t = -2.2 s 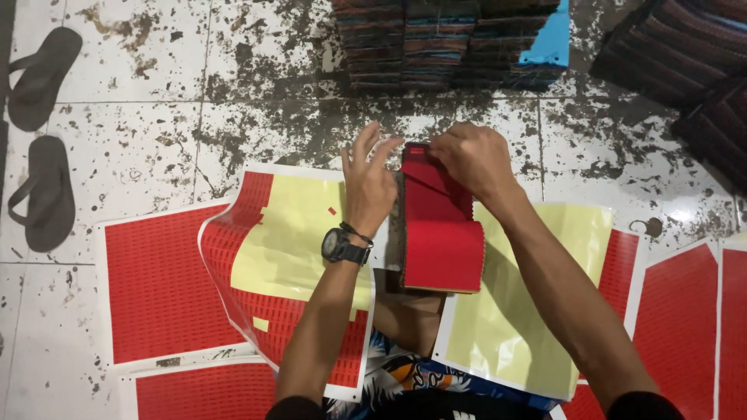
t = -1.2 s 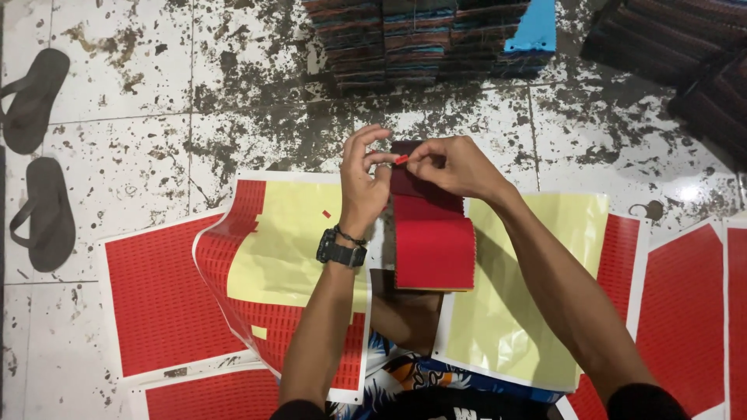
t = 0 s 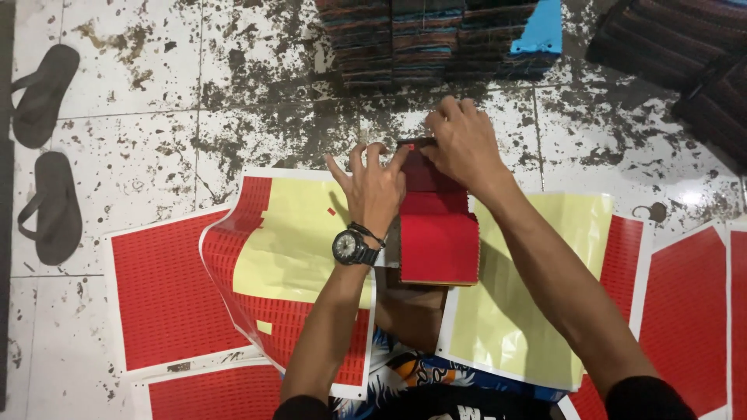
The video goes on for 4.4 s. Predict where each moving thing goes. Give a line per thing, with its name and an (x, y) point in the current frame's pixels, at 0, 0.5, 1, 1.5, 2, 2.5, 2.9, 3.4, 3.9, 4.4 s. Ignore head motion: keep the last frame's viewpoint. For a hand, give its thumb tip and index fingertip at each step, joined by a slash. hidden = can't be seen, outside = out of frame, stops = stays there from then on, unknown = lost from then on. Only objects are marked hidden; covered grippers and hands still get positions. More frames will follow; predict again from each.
small red sticker: hidden (389, 158) (404, 167) (404, 165) (403, 162) (407, 147) (412, 148) hidden hidden hidden
small red sticker: hidden hidden hidden hidden hidden hidden hidden (380, 172) (402, 166) (408, 149)
left hand: (393, 173)/(404, 152) (368, 158)/(368, 122) (381, 161)/(391, 130) (380, 161)/(396, 133) (389, 157)/(401, 130) (385, 164)/(398, 154) (387, 164)/(405, 153) (381, 137)/(388, 119) (381, 127)/(380, 120) (400, 163)/(399, 158)
right hand: (431, 150)/(432, 127) (423, 195)/(427, 185) (418, 171)/(417, 166) (422, 154)/(423, 154) (414, 169)/(413, 166) (415, 156)/(413, 151) (426, 154)/(430, 141) (428, 158)/(432, 163) (416, 173)/(413, 169) (419, 151)/(418, 153)

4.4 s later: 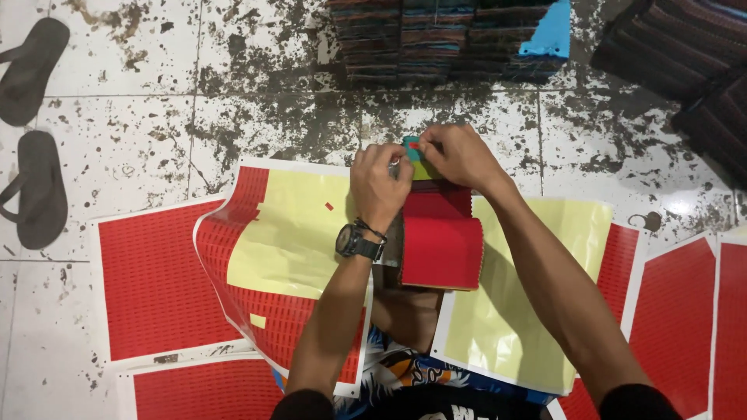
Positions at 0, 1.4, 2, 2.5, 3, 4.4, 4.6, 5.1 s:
small red sticker: hidden (406, 171) (415, 145) hidden hidden hidden hidden hidden
left hand: (405, 160)/(405, 155) (390, 126)/(396, 115) (410, 164)/(407, 158) (407, 164)/(412, 147) (396, 127)/(409, 111) (405, 162)/(408, 153) (403, 164)/(408, 149) (398, 166)/(403, 144)
right hand: (425, 148)/(424, 151) (421, 177)/(417, 175) (426, 152)/(423, 151) (431, 151)/(430, 136) (418, 183)/(414, 173) (426, 150)/(425, 147) (422, 148)/(428, 144) (437, 150)/(439, 149)

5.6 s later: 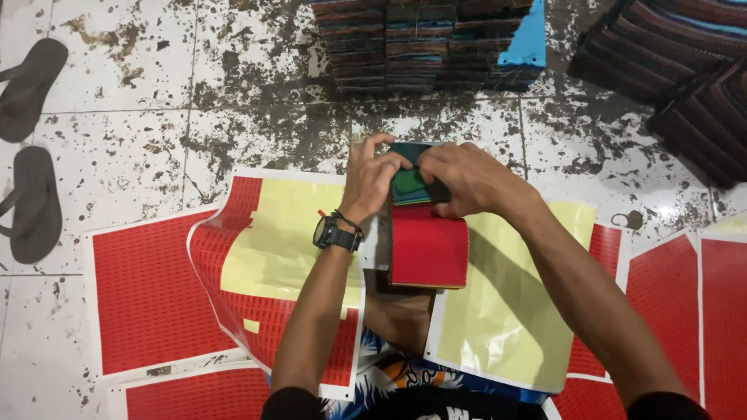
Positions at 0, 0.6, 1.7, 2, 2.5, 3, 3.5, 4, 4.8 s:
fabric swatch book: (428, 217) (430, 217) (426, 204) (429, 201) (437, 210) stops
left hand: (396, 161)/(409, 166) (402, 163)/(404, 162) (395, 177)/(403, 165) (377, 167)/(379, 152) (317, 307)/(311, 300) (338, 320)/(322, 291) (334, 309)/(322, 288) (333, 312)/(333, 295) (331, 308)/(328, 296)
right hand: (439, 209)/(435, 181) (426, 169)/(435, 149) (444, 271)/(439, 253) (448, 252)/(430, 222) (361, 319)/(351, 297) (358, 327)/(353, 290) (350, 320)/(350, 296) (348, 315)/(348, 301) (338, 311)/(339, 289)

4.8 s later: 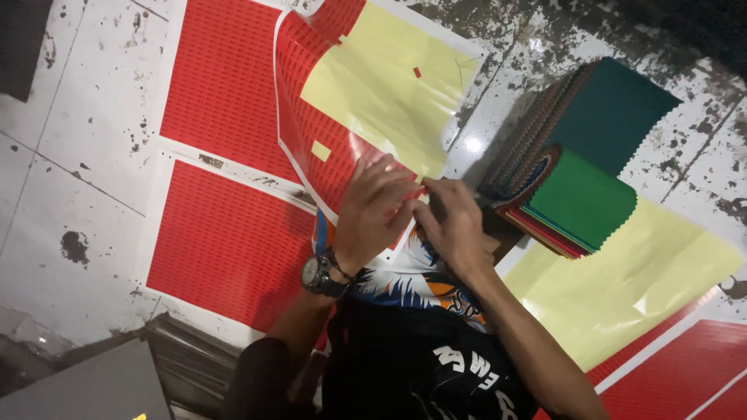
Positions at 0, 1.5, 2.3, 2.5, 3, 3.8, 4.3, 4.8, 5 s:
left hand: (413, 197)/(419, 184) (401, 192)/(400, 159) (420, 209)/(388, 155) (397, 187)/(357, 146) (394, 183)/(377, 145) (389, 184)/(382, 145) (386, 172)/(354, 136) (393, 174)/(370, 135) (403, 181)/(384, 140)
right hand: (411, 201)/(424, 180) (408, 201)/(418, 184) (416, 218)/(418, 197) (412, 200)/(423, 173) (402, 186)/(414, 168) (403, 184)/(402, 180) (401, 183)/(416, 162) (406, 184)/(414, 161) (417, 187)/(424, 168)

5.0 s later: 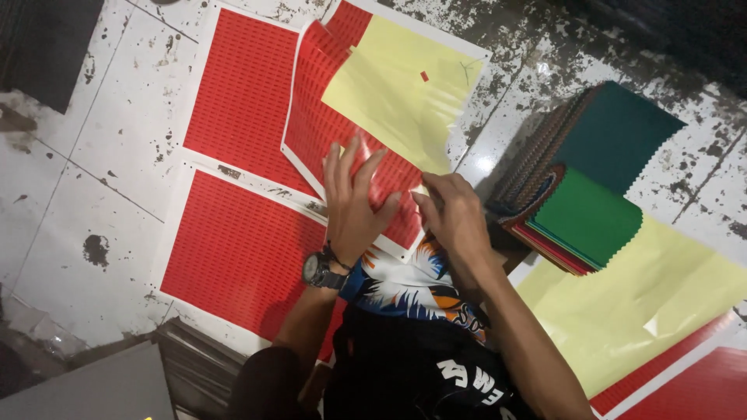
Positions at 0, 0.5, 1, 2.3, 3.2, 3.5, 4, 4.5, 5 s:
curled, half-peeled red sticker sheet: (378, 124) (372, 122) (376, 124) (384, 125) (397, 132) stops
small red sticker: hidden hidden hidden hidden (649, 172) (647, 189) (630, 119) (609, 95) hidden
left hand: (402, 190)/(384, 150) (406, 191)/(393, 152) (403, 190)/(392, 152) (401, 188)/(387, 132) (633, 133)/(647, 166) (651, 145)/(642, 185) (595, 129)/(601, 113) (588, 111)/(591, 101) (579, 112)/(602, 95)
right hand: (416, 197)/(424, 179) (410, 201)/(417, 179) (414, 194)/(417, 187) (407, 196)/(412, 193) (656, 187)/(668, 172) (663, 203)/(660, 195) (643, 130)/(637, 128) (624, 108)/(615, 105) (628, 110)/(649, 80)

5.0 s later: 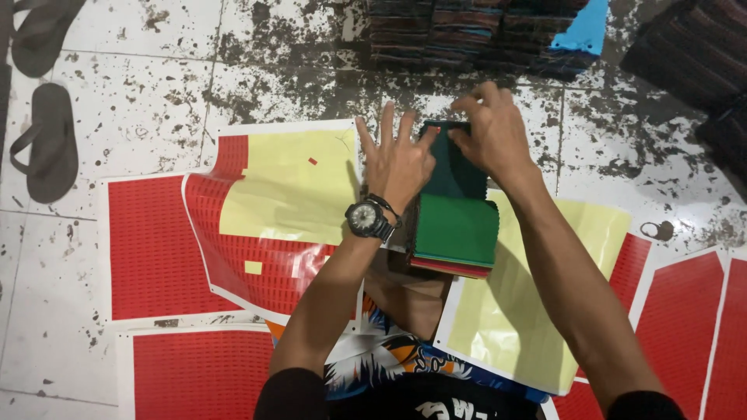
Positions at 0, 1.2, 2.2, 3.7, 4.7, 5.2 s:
left hand: (421, 151)/(430, 133) (422, 139)/(426, 124) (404, 141)/(418, 106) (414, 133)/(428, 110) (421, 145)/(434, 134) (398, 134)/(408, 106)
right hand: (458, 133)/(457, 109) (450, 138)/(447, 138) (456, 127)/(463, 136) (452, 137)/(448, 139) (459, 137)/(454, 116) (458, 160)/(458, 152)

